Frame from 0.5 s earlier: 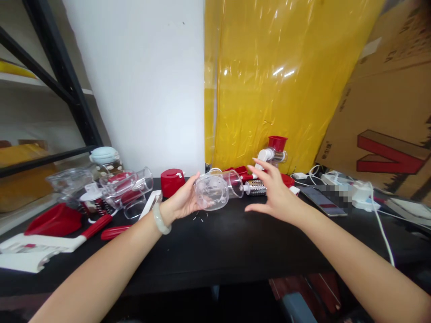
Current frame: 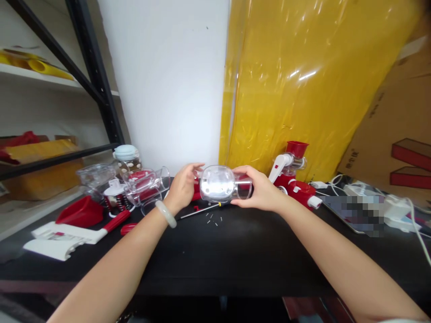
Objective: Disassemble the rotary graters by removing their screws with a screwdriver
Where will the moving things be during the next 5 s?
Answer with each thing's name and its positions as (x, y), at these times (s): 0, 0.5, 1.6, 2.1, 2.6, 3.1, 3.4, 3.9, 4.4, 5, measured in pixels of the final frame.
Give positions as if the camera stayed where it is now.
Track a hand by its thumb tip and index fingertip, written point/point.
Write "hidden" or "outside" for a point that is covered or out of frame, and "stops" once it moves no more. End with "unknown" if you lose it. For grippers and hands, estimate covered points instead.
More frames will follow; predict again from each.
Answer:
clear plastic grater housing: (222, 184) (206, 176) (212, 179) (217, 184) (228, 201) (228, 199) (235, 183) (220, 186) (210, 181) (210, 192)
black and yellow screwdriver: (212, 207) (212, 207) (241, 196) (308, 156) (250, 153) (249, 164) (258, 158) (252, 160) (262, 181) (259, 189)
left hand: (191, 172)/(205, 166) (209, 183)/(193, 152) (214, 193)/(204, 165) (216, 193)/(204, 159) (225, 185)/(239, 181) (238, 171)/(240, 172) (236, 199)/(221, 158) (213, 198)/(208, 170) (203, 198)/(200, 174) (203, 207)/(204, 186)
right hand: (233, 203)/(232, 174) (230, 186)/(230, 174) (266, 189)/(255, 188) (325, 178)/(311, 175) (239, 194)/(238, 172) (241, 195)/(244, 186) (247, 181)/(251, 182) (252, 182)/(254, 182) (281, 181)/(277, 178) (276, 185)/(272, 183)

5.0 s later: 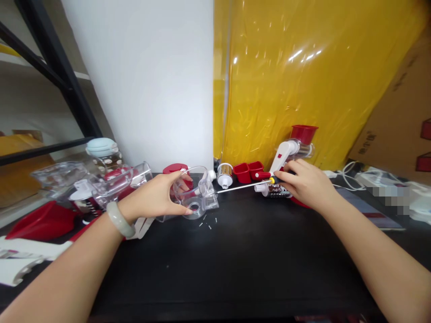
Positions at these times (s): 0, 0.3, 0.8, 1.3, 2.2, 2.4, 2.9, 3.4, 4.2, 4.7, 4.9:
clear plastic grater housing: (195, 193) (195, 195) (193, 201) (193, 201) (193, 203) (193, 201) (191, 199) (192, 204) stops
black and yellow screwdriver: (259, 184) (259, 186) (261, 191) (261, 192) (264, 197) (263, 195) (260, 186) (262, 189) stops
left hand: (190, 210)/(192, 183) (191, 214)/(191, 186) (189, 217)/(191, 191) (190, 219)/(190, 190) (189, 221)/(191, 191) (188, 220)/(191, 192) (185, 217)/(187, 187) (188, 221)/(188, 193) (188, 223)/(188, 197) stops
right hand: (280, 179)/(275, 176) (277, 184)/(269, 176) (284, 189)/(284, 183) (279, 188)/(275, 184) (287, 192)/(292, 199) (283, 193)/(285, 197) (277, 187)/(283, 180) (285, 183)/(289, 180) (287, 188)/(287, 184) (284, 185)/(278, 181) (282, 191)/(279, 180)

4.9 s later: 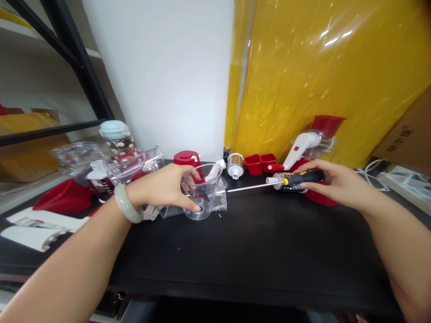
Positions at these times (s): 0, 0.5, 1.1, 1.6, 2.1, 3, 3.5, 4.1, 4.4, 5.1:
black and yellow screwdriver: (275, 183) (275, 184) (276, 184) (273, 184) (278, 176) (278, 174) (276, 175) (276, 178) (276, 179) (278, 176)
left hand: (199, 209)/(199, 183) (200, 210)/(198, 182) (198, 207)/(197, 182) (199, 207)/(197, 182) (200, 208)/(195, 184) (198, 205)/(199, 186) stops
right hand: (300, 184)/(296, 172) (296, 186)/(293, 174) (305, 185)/(299, 173) (301, 176)/(295, 169) (308, 174)/(306, 154) (306, 173)/(305, 156) (311, 169)/(314, 161) (315, 161)/(311, 167) (319, 156)/(307, 161) (315, 166)/(311, 157)

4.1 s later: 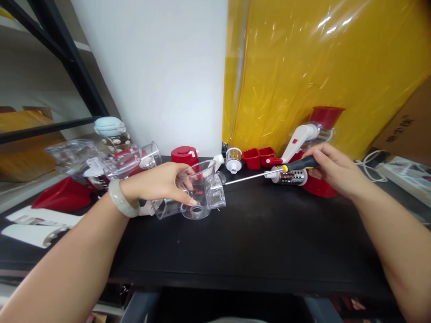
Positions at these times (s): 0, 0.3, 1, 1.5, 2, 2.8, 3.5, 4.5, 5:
clear plastic grater housing: (201, 191) (200, 191) (200, 189) (200, 190) (199, 191) (199, 191) (210, 181) (201, 179) (199, 183)
black and yellow screwdriver: (273, 171) (273, 172) (275, 169) (273, 171) (272, 173) (270, 175) (266, 183) (271, 168) (268, 171)
left hand: (196, 204)/(193, 186) (196, 204)/(193, 185) (196, 203)/(195, 184) (196, 204)/(193, 185) (195, 204)/(193, 184) (195, 205)/(195, 183) (193, 191)/(201, 170) (196, 193)/(195, 171) (198, 197)/(194, 176)
right hand: (311, 152)/(308, 159) (316, 148)/(304, 153) (312, 157)/(308, 149) (303, 166)/(308, 153) (301, 161)/(300, 159) (297, 161)/(296, 163) (294, 163)/(292, 168) (308, 151)/(304, 157) (299, 156)/(296, 159)

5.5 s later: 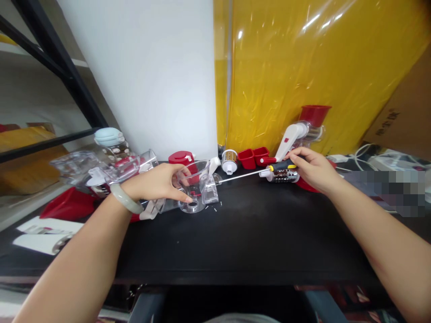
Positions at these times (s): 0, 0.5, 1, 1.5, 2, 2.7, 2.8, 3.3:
right hand: (288, 155)/(287, 159) (291, 162)/(290, 151) (293, 158)/(295, 150) (287, 155)/(290, 169) (292, 151)/(290, 164) (287, 159)/(286, 164) (289, 160)/(286, 161) (287, 164)/(283, 160)

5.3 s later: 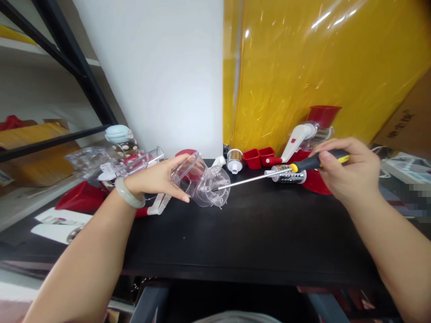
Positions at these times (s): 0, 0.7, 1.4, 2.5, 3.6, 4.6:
clear plastic grater housing: (202, 182) (201, 187) (196, 190) (194, 194) stops
black and yellow screwdriver: (283, 170) (283, 169) (270, 174) (268, 183) stops
left hand: (190, 199)/(202, 167) (187, 203)/(200, 177) (186, 201)/(192, 184) (189, 204)/(190, 189) stops
right hand: (317, 153)/(320, 152) (314, 154)/(318, 152) (297, 162)/(302, 170) (288, 182)/(286, 181) (282, 186)/(275, 177) (282, 187)/(284, 182)

